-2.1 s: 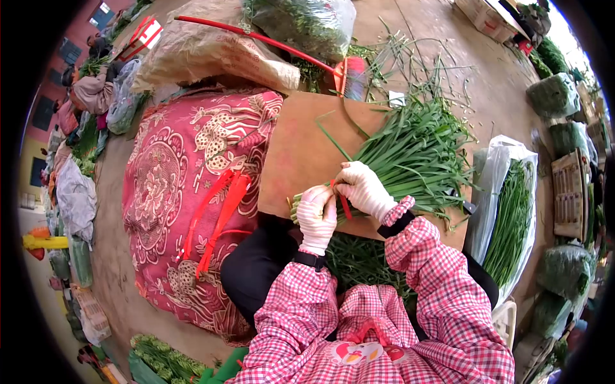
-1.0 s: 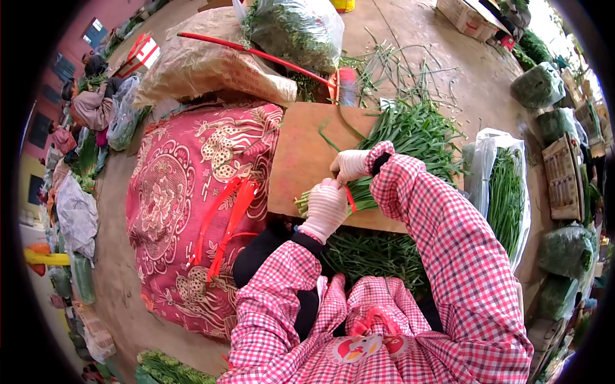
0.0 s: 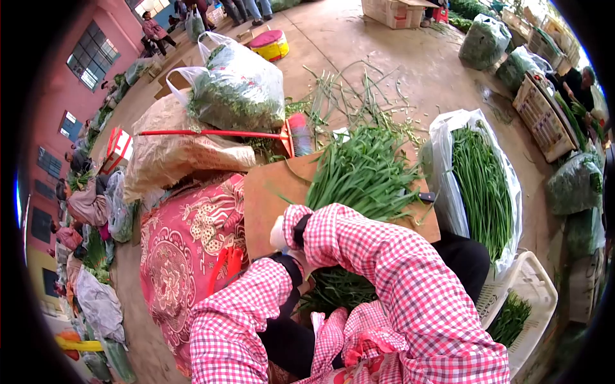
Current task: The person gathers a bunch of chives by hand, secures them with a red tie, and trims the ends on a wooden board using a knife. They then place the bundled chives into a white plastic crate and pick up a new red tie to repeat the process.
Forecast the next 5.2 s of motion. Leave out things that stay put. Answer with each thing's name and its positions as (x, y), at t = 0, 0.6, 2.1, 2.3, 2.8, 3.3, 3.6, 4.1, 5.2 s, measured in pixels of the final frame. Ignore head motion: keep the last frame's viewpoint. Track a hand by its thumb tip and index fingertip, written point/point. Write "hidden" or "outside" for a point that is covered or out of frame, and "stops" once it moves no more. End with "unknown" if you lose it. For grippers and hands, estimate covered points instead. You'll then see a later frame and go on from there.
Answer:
bunch of green chives: (354, 182) (356, 189) (347, 194) (335, 198) (339, 206) (344, 204) (348, 214) (336, 227) (301, 144)
red plastic tie: hidden hidden (312, 252) (301, 250) (306, 247) (310, 245) (322, 258) (335, 283) (336, 222)
left hand: (329, 256)/(332, 233) (318, 245)/(316, 237) (313, 254)/(311, 252) (300, 259)/(302, 253) (300, 238)/(306, 232) (306, 223)/(299, 213) (324, 236)/(322, 232) (331, 258)/(324, 236) (326, 203)/(318, 188)
right hand: (293, 230)/(293, 232) (287, 221)/(281, 214) (297, 236)/(300, 230) (309, 217)/(311, 213) (308, 250)/(307, 244) (338, 255)/(338, 255) (354, 230)/(348, 230) (342, 241)/(342, 223) (331, 187)/(326, 173)

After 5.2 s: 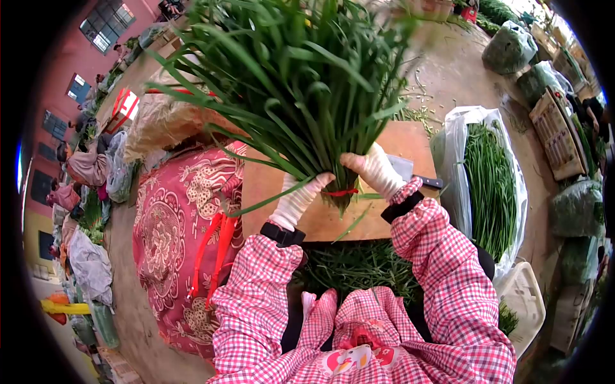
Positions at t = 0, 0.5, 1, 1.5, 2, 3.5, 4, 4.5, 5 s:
bunch of green chives: (312, 106) (303, 202) (311, 184) (308, 197) (301, 206) (289, 206) (294, 203) (299, 198) (302, 201)
red plastic tie: (340, 193) (334, 200) (340, 212) hidden hidden hidden hidden hidden hidden
cleaver with black handle: (411, 175) (411, 175) (400, 168) (403, 160) (415, 200) (372, 224) (373, 222) (368, 217) (382, 217)
left hand: (331, 173)/(324, 156) (317, 238)/(328, 241) (364, 205)/(367, 164) (358, 228)/(368, 184) (356, 238)/(364, 189) (356, 235)/(357, 202) (357, 230)/(357, 196) stops
right hand: (339, 156)/(336, 141) (336, 154)/(334, 137) (418, 187)/(419, 174) (410, 179)/(410, 167) (407, 225)/(408, 212) (371, 267)/(379, 250) (372, 257)/(378, 243) (369, 244)/(373, 238) (393, 247)/(392, 243)

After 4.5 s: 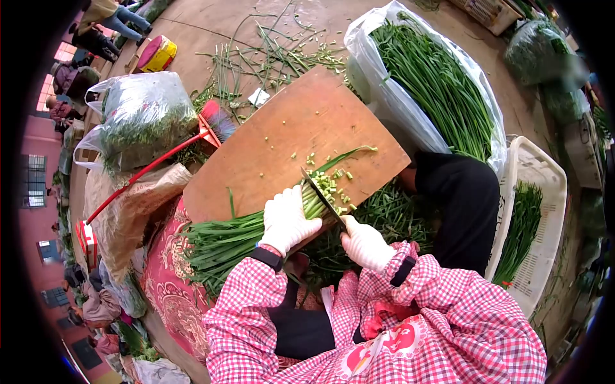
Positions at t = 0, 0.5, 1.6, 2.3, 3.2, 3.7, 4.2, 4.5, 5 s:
bunch of green chives: (245, 233) (247, 234) (269, 245) (311, 336) (430, 310) (408, 262) (404, 267) (396, 279) (403, 284)
red plastic tie: hidden hidden (288, 234) (378, 372) (516, 323) (557, 311) (545, 326) (527, 353) (533, 352)
cleaver with black handle: (324, 199) (338, 187) (334, 127) stops
left hand: (316, 219)/(295, 185) (317, 218)/(295, 184) (279, 216)/(273, 206) outside/(294, 357) (461, 340)/(435, 265) (494, 334)/(460, 256) (497, 339)/(461, 259) (506, 321)/(460, 240) (534, 319)/(483, 233)
right hand: (340, 227)/(341, 216) (367, 212)/(365, 208) (305, 243)/(301, 232) outside/(391, 375) (487, 339)/(511, 253) (536, 253)/(535, 244) (484, 281)/(486, 281) (478, 278)/(485, 280) (478, 279)/(486, 280)

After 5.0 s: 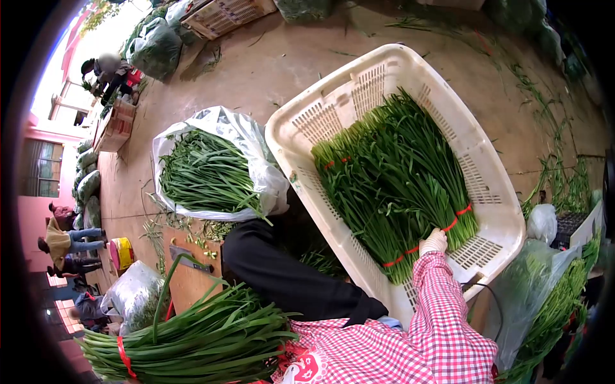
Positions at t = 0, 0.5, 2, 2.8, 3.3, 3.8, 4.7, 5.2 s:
bunch of green chives: (187, 344) (141, 315) (353, 198) (364, 214) hidden hidden hidden hidden
red plastic tie: (126, 358) (122, 323) (326, 163) hidden hidden hidden hidden hidden
cleaver with black handle: (187, 258) (187, 258) (187, 258) (187, 258) (185, 260) (192, 224) (181, 256) (180, 269)
loose chive leaf: hidden hidden (208, 339) (208, 339) (208, 339) (208, 339) (171, 250) hidden
left hand: (130, 351)/(135, 328) (106, 341)/(93, 320) (307, 305)/(311, 277) (242, 349)/(242, 326) (212, 354)/(206, 342) (195, 349)/(191, 341) (180, 350)/(177, 343) outside
right hand: (422, 239)/(437, 229) (356, 238)/(359, 177) (341, 186)/(350, 164) (332, 158)/(336, 136) (198, 272)/(181, 257) (209, 232)/(201, 224) (189, 269)/(194, 270) (192, 278)/(187, 267)

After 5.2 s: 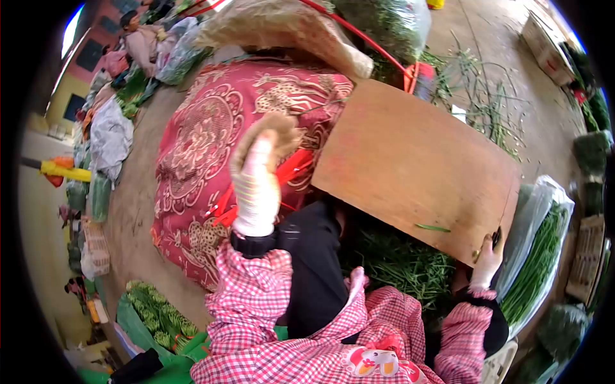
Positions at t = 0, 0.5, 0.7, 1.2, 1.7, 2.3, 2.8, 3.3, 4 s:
cleaver with black handle: (503, 219) (490, 184) stops
bundle of red ties: (286, 173) (286, 173) (275, 182) (263, 174) (279, 171) (287, 161) (292, 157) (301, 169) (311, 171)
left hand: (266, 131)/(278, 117) (247, 179)/(239, 168) (257, 195)/(256, 176) (247, 186)/(243, 178) (253, 193)/(252, 182) (257, 195)/(256, 182) (258, 190)/(255, 177) (265, 188)/(266, 177) (275, 214)/(281, 206)
right hand: (488, 234)/(497, 226) (490, 217)/(499, 203) (467, 223)/(471, 210) (359, 184)/(351, 168) (252, 218)/(243, 211) (274, 219)/(283, 194) (277, 202)/(289, 190) (283, 226)/(286, 222) (352, 137)/(347, 131)

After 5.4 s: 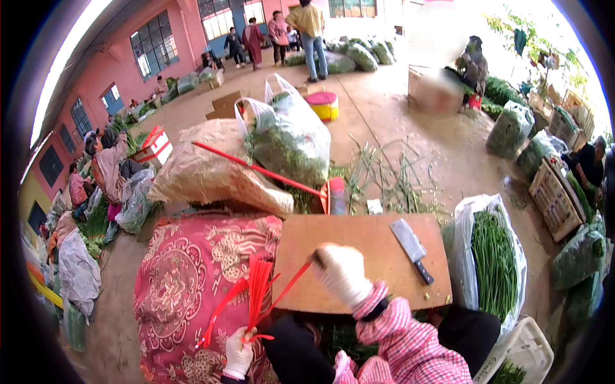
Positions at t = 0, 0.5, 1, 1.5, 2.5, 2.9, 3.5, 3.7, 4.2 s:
bundle of red ties: (257, 298) (240, 299) (252, 303) stops
red plastic tie: (288, 286) (357, 236) (373, 301) (397, 268) (354, 262) (378, 260) stops
left hand: (249, 333)/(253, 328) (239, 312)/(232, 298) (378, 310)/(367, 287) (415, 281)/(408, 300) (349, 258)/(348, 274) (383, 270)/(378, 291) (478, 301)/(472, 295) (482, 297)/(475, 291) (477, 300)/(476, 309)
right hand: (312, 257)/(321, 258) (433, 249)/(429, 254) (451, 278)/(449, 281) (462, 283)/(460, 273) (506, 292)/(519, 281) (503, 298)/(520, 291) (502, 302)/(513, 299) (500, 305)/(514, 298) (491, 319)/(510, 308)

